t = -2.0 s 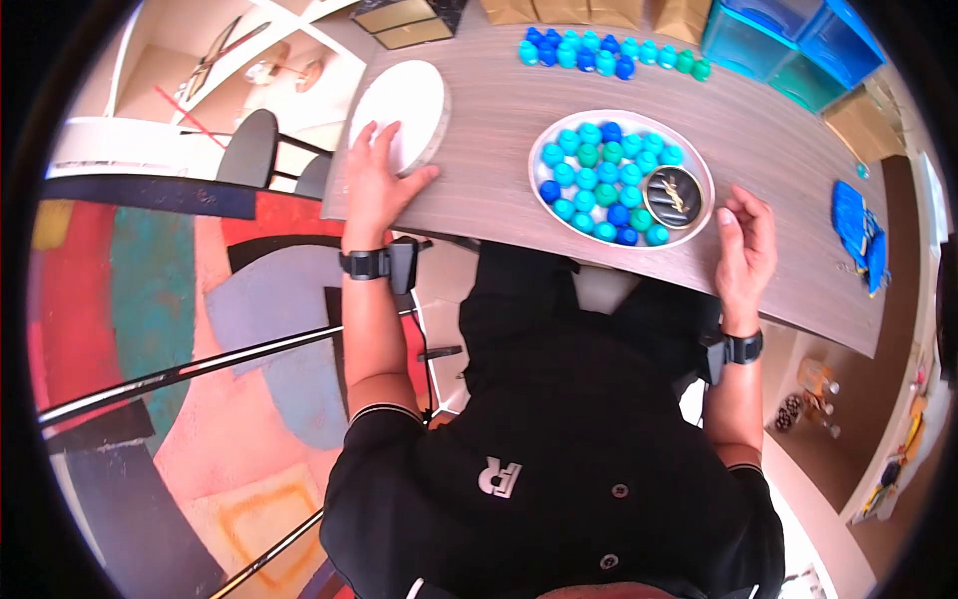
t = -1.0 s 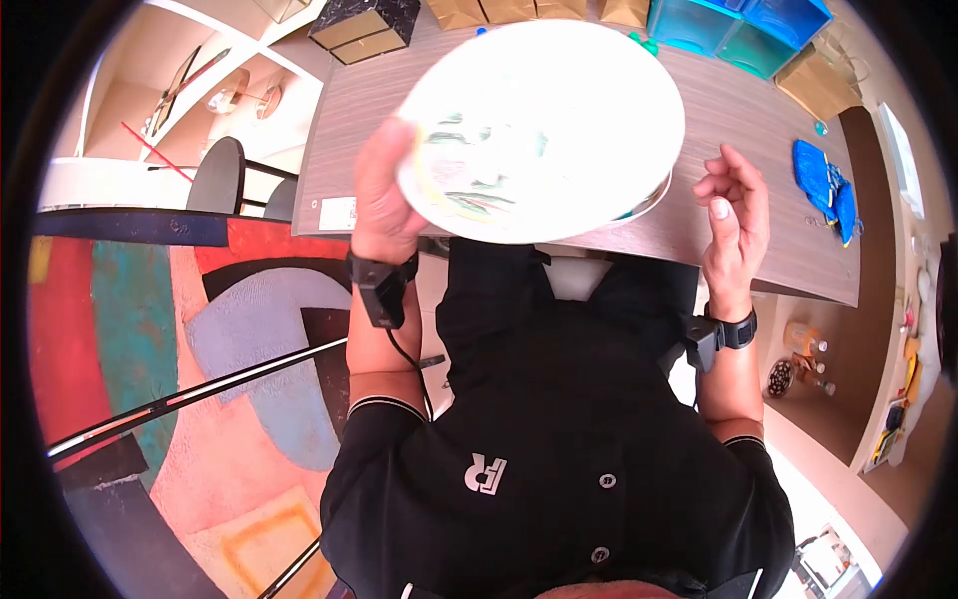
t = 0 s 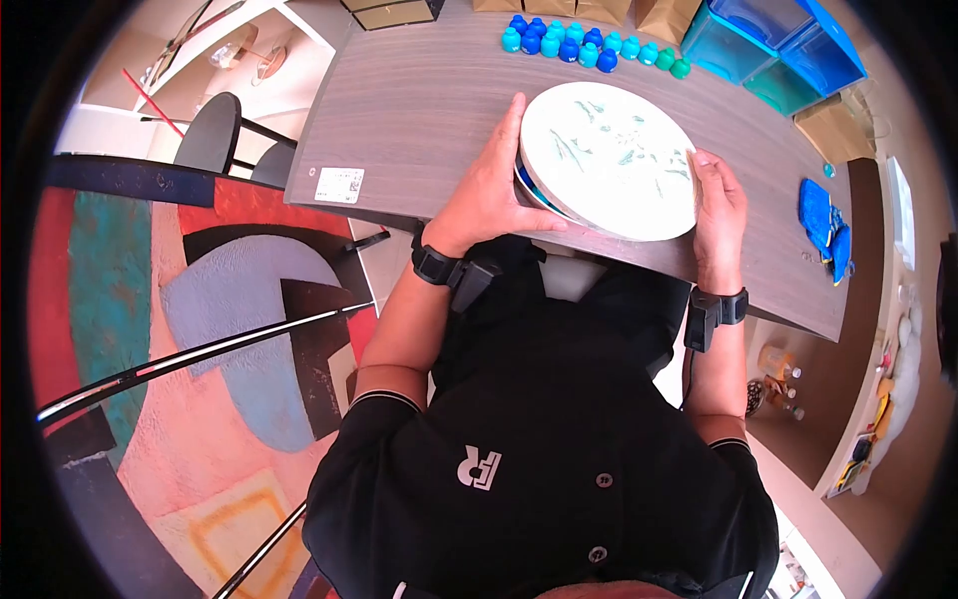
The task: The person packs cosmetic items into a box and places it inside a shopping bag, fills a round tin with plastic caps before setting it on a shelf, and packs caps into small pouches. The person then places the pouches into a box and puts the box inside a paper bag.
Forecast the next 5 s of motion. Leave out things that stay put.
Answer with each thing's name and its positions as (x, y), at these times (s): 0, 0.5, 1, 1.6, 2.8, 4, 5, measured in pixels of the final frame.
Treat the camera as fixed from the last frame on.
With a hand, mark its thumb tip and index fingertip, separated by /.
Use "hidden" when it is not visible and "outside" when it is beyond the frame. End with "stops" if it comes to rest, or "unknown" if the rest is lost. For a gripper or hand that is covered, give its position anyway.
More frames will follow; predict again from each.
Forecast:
white floral tin lid: (611, 159) (601, 158) (595, 159) (595, 159) (590, 163) (599, 166) (817, 58)
round tin filled with caps: (539, 198) (539, 198) (539, 198) (539, 198) (539, 198) hidden (719, 18)
left hand: (567, 228)/(519, 96) (559, 222)/(514, 97) (557, 223)/(514, 98) (557, 223)/(513, 97) (556, 227)/(518, 106) (548, 174)/(515, 108) (658, 111)/(681, 128)
right hand: (702, 156)/(687, 152) (697, 150)/(682, 147) (685, 157)/(684, 132) (672, 166)/(683, 130) (645, 183)/(680, 141) (643, 197)/(684, 154) unknown

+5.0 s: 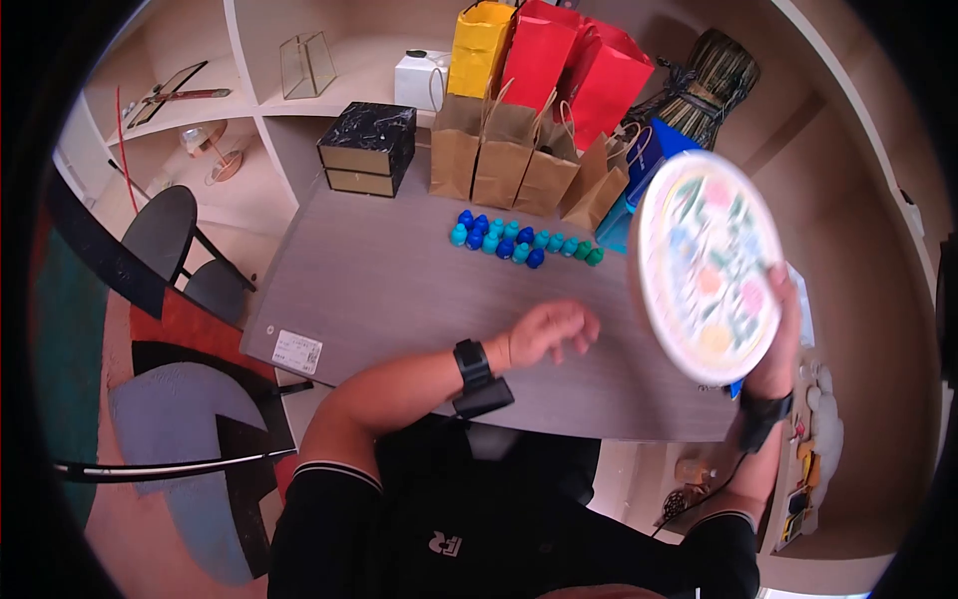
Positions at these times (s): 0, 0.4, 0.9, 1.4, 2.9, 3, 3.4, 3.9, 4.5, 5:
white floral tin lid: (709, 265) (677, 24) (619, 20) hidden hidden hidden hidden hidden hidden hidden
round tin filled with caps: (641, 288) (682, 72) (627, 40) hidden hidden hidden hidden hidden hidden hidden
blue pouch with yellow zipper: (714, 352) (714, 352) (714, 352) (714, 352) (714, 352) (714, 352) (714, 352) (714, 352) (675, 339) (662, 337)
left hand: (579, 318)/(594, 325) (584, 388)/(580, 382) (577, 388)/(577, 380) (572, 377)/(577, 375) unknown
right hand: (777, 267)/(746, 236) (713, 9)/(711, 28) (624, 1)/(653, 7) (605, 29)/(612, 43) unknown

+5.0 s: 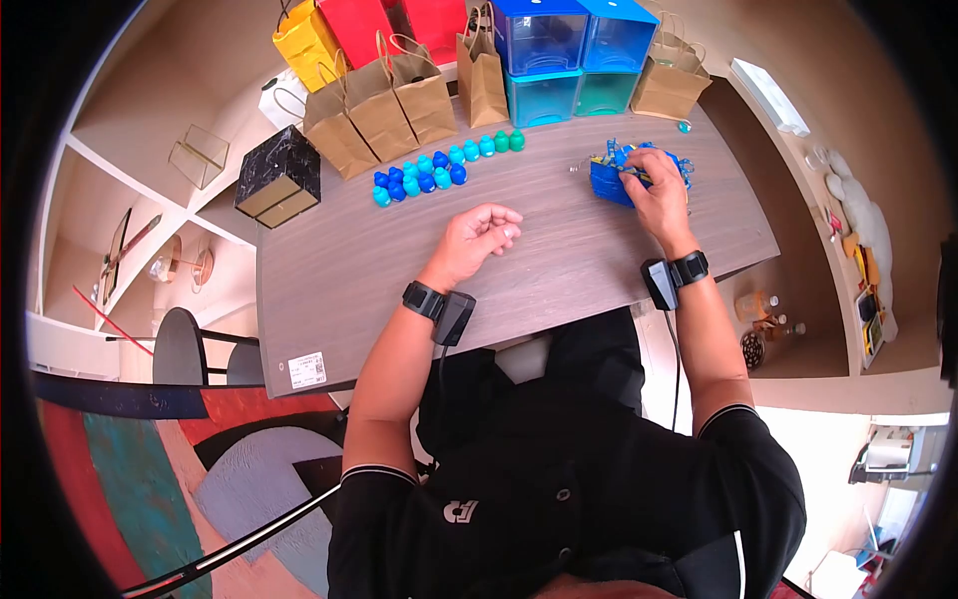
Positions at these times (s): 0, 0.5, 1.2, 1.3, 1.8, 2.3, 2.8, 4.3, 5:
blue pouch with yellow zipper: (617, 180) (507, 205) (451, 250) (454, 253) (466, 219) (466, 211) (469, 216) (459, 210) (454, 204)
left hand: (509, 229)/(518, 220) (479, 201)/(486, 184) (446, 212)/(447, 213) (451, 214)/(452, 218) (437, 204)/(447, 192) (441, 205)/(445, 195) (446, 209)/(451, 191) (411, 186)/(468, 189) (396, 185)/(461, 178)
right hand: (624, 176)/(629, 162) (528, 202)/(535, 190) (452, 213)/(445, 201) (457, 212)/(455, 206) (484, 186)/(480, 181) (490, 206)/(471, 201) (488, 229)/(466, 195) (507, 154)/(502, 146) (520, 136)/(518, 126)

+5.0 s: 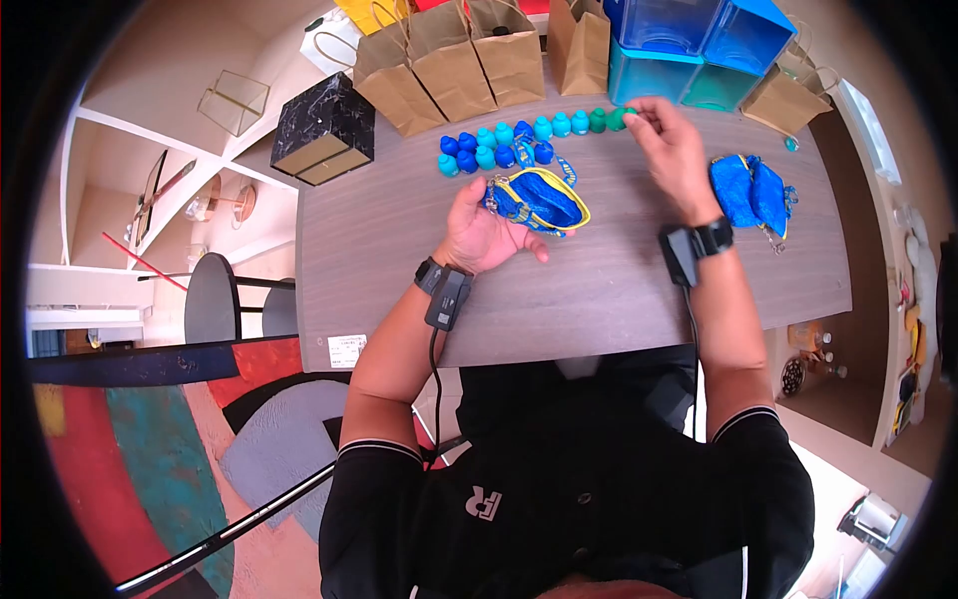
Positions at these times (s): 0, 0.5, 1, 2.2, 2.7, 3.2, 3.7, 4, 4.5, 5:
green plastic cap: (618, 118) (566, 201) (568, 213) hidden (565, 220) (562, 225) (560, 219) (558, 223) (556, 229) (544, 238)
green plastic cap: (599, 120) (599, 120) (599, 120) (562, 200) (548, 203) (546, 207) (544, 202) (541, 207) (536, 214) (532, 221)
turquoise plastic cap: (581, 123) (581, 123) (581, 123) (581, 123) (581, 123) (578, 121) (574, 158) (544, 191) (535, 193) (529, 195)
left hand: (471, 170)/(552, 167) (488, 164)/(555, 166) (489, 168)/(550, 171) (483, 167)/(551, 171) (491, 169)/(554, 177) (487, 173)/(551, 181) (485, 167)/(554, 174) (484, 162)/(552, 168) (485, 174)/(559, 183) (477, 177)/(556, 198)
right hand: (627, 124)/(625, 110) (576, 209)/(569, 194) (571, 210)/(559, 195) (579, 204)/(571, 185) (580, 173)/(575, 157) (585, 128)/(578, 106) (594, 158)/(584, 140) (550, 198)/(547, 181) (550, 188)/(541, 177) (566, 132)/(558, 106)

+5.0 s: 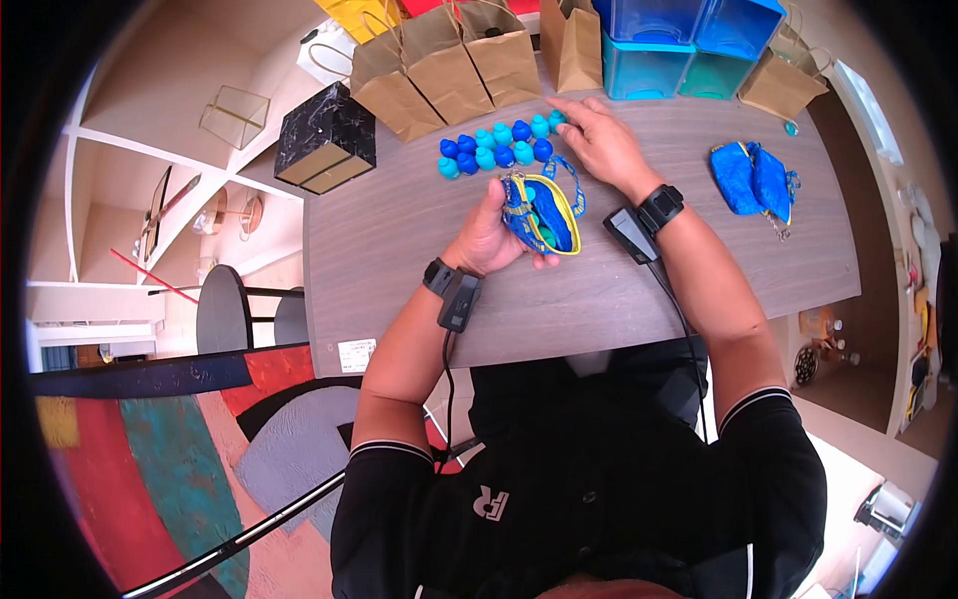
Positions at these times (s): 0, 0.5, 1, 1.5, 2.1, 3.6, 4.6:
blue pouch with yellow zipper: (539, 214) (533, 207) (532, 210) (527, 191) (553, 229) (582, 250) (579, 231)
turquoise plastic cap: (557, 120) (575, 125) (539, 223) (542, 205) hidden hidden hidden
left hand: (476, 178)/(557, 195) (474, 177)/(547, 183) (487, 182)/(544, 172) (474, 168)/(540, 160) (526, 179)/(565, 180) (565, 239)/(572, 218) (560, 214)/(566, 203)
right hand: (563, 129)/(553, 103) (593, 119)/(585, 104) (540, 219)/(532, 203) (552, 167)/(556, 147) (567, 205)/(561, 192) (560, 204)/(538, 184) (582, 199)/(564, 168)

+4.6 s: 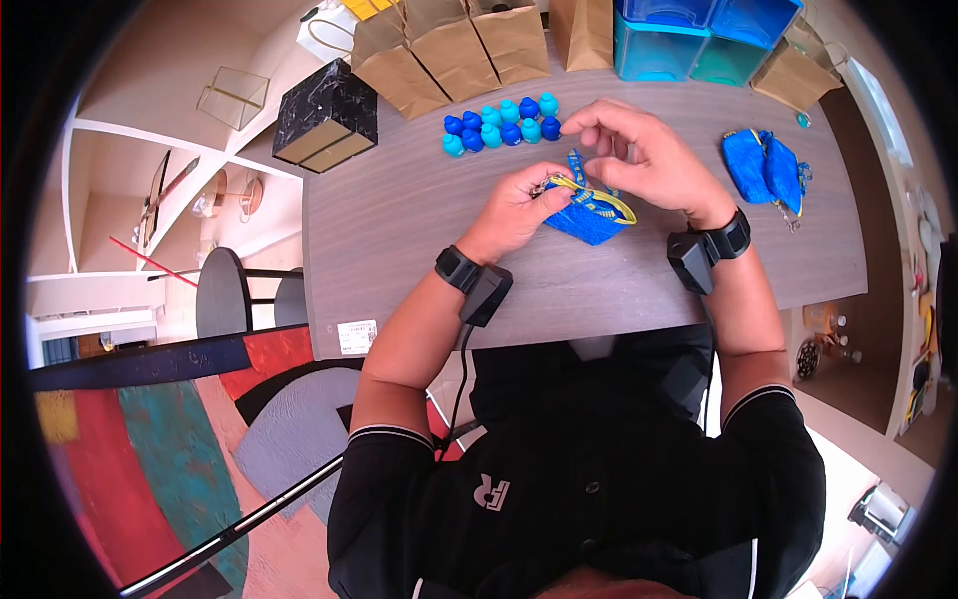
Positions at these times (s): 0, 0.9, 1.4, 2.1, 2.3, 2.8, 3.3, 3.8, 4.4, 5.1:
blue pouch with yellow zipper: (588, 211) (585, 237) (583, 196) (582, 215) (580, 225) (573, 223) (565, 230) stops
left hand: (569, 193)/(575, 182) (553, 202)/(555, 176) (555, 187)/(542, 198) (555, 186)/(564, 176) (561, 191)/(569, 189) (557, 184)/(563, 191) (557, 185)/(564, 192) stops
right hand: (593, 178)/(575, 146) (588, 210)/(591, 192) (595, 178)/(601, 177) (588, 171)/(553, 150) (585, 182)/(564, 174) (599, 183)/(600, 172) (596, 178)/(584, 174) (572, 175)/(567, 187) (570, 205)/(573, 204) (584, 213)/(598, 213)

